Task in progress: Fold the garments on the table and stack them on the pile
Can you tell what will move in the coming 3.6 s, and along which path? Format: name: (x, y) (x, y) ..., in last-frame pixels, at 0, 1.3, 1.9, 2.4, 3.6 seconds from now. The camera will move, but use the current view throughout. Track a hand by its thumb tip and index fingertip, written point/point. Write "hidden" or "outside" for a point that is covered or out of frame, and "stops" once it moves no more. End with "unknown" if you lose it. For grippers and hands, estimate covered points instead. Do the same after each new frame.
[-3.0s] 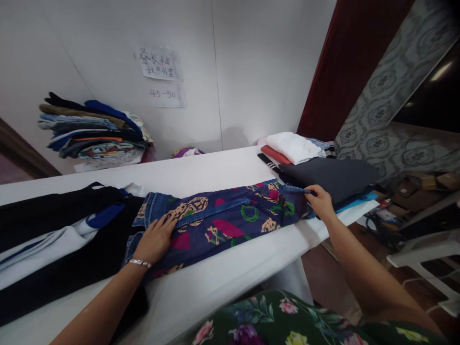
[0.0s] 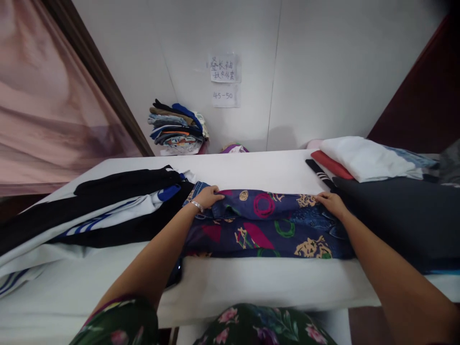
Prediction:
left hand: (223, 197)/(220, 197) (213, 201)/(213, 196) (237, 207)/(229, 194) (231, 203)/(225, 192) (215, 203)/(207, 197)

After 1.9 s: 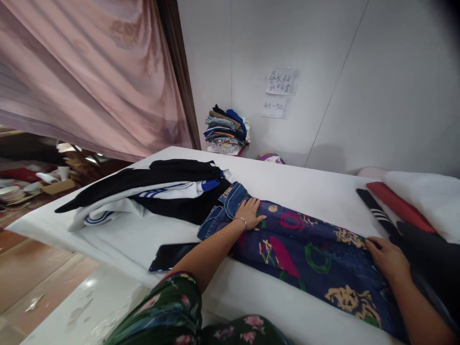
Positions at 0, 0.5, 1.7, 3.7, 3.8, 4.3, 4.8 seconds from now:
purple patterned shirt with denim trim: (296, 247) (296, 245) (298, 246) (281, 239) (283, 239) (305, 249) (304, 246)
left hand: (266, 216)/(261, 201) (261, 210)/(258, 197) (246, 205)/(239, 197) unknown
right hand: (366, 241)/(364, 243) (367, 242)/(364, 245) (367, 242)/(364, 244) (343, 236)/(347, 232) (336, 231)/(340, 225) (280, 232)/(283, 221) (282, 233)/(284, 222)

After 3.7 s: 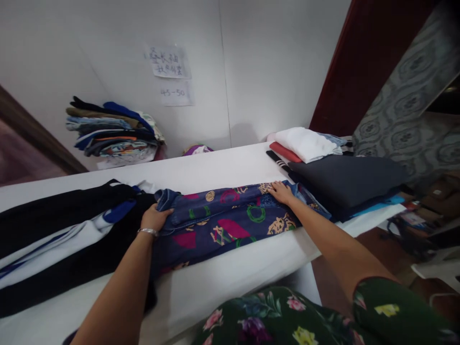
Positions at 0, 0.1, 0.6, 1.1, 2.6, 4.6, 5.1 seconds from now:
purple patterned shirt with denim trim: (231, 218) (231, 218) (249, 214) (247, 213) (244, 217) (274, 203) (272, 207)
right hand: (267, 189)/(269, 185) (262, 189)/(263, 183) (226, 214)/(225, 204) (228, 214)/(227, 204) (200, 230)/(198, 217) unknown

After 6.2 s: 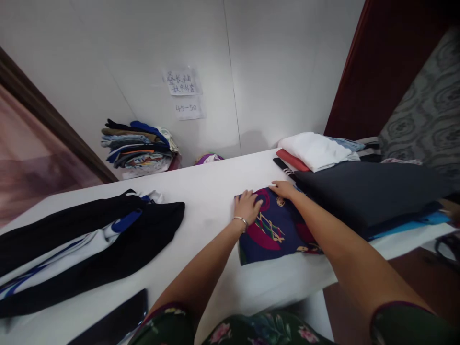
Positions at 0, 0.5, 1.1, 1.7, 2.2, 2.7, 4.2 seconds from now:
purple patterned shirt with denim trim: (277, 225) (277, 225) (278, 223) (230, 226) stops
left hand: (261, 200)/(258, 195) (248, 194)/(243, 198) (245, 203)/(237, 202) (204, 217)/(198, 216) (211, 249)/(207, 232) (206, 260)/(213, 245) (212, 270)/(214, 247)
right hand: (268, 186)/(270, 183) (282, 186)/(286, 190) (285, 188)/(287, 183) (278, 209)/(276, 201) (276, 240)/(277, 223) (269, 237)/(265, 228) (263, 245)/(250, 244)

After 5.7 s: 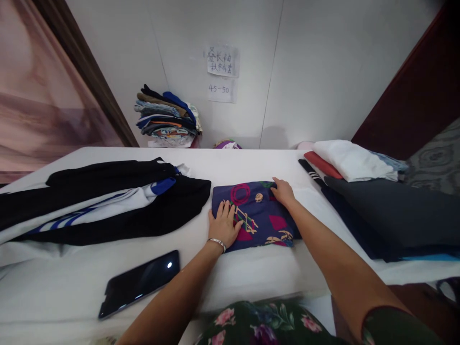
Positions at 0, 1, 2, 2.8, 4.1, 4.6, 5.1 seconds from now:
purple patterned shirt with denim trim: (252, 214) (254, 214) (255, 217) (251, 217) (250, 215) (248, 218) (261, 224)
right hand: (273, 187)/(273, 178) (275, 190)/(275, 180) (241, 197)/(246, 186) (256, 195)/(257, 187) (292, 216)/(292, 207) (291, 220)/(292, 204) (309, 222)/(305, 213)

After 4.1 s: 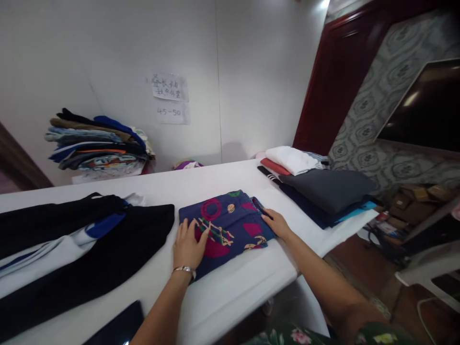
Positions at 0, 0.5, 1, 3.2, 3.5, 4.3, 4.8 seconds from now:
purple patterned shirt with denim trim: (223, 228) (221, 232) (236, 233) (242, 232) (242, 233) (242, 233) (240, 229)
left hand: (205, 230)/(194, 221) (190, 224)/(186, 224) (206, 226)/(201, 224) (211, 232)/(202, 226) (210, 230)/(202, 225) (225, 248)/(224, 240) (234, 273)/(235, 261)
right hand: (262, 216)/(260, 209) (261, 220)/(259, 206) (276, 217)/(272, 210) (243, 245)/(235, 231) (240, 256)/(232, 240) (246, 263)/(233, 254) (257, 261)/(244, 250)

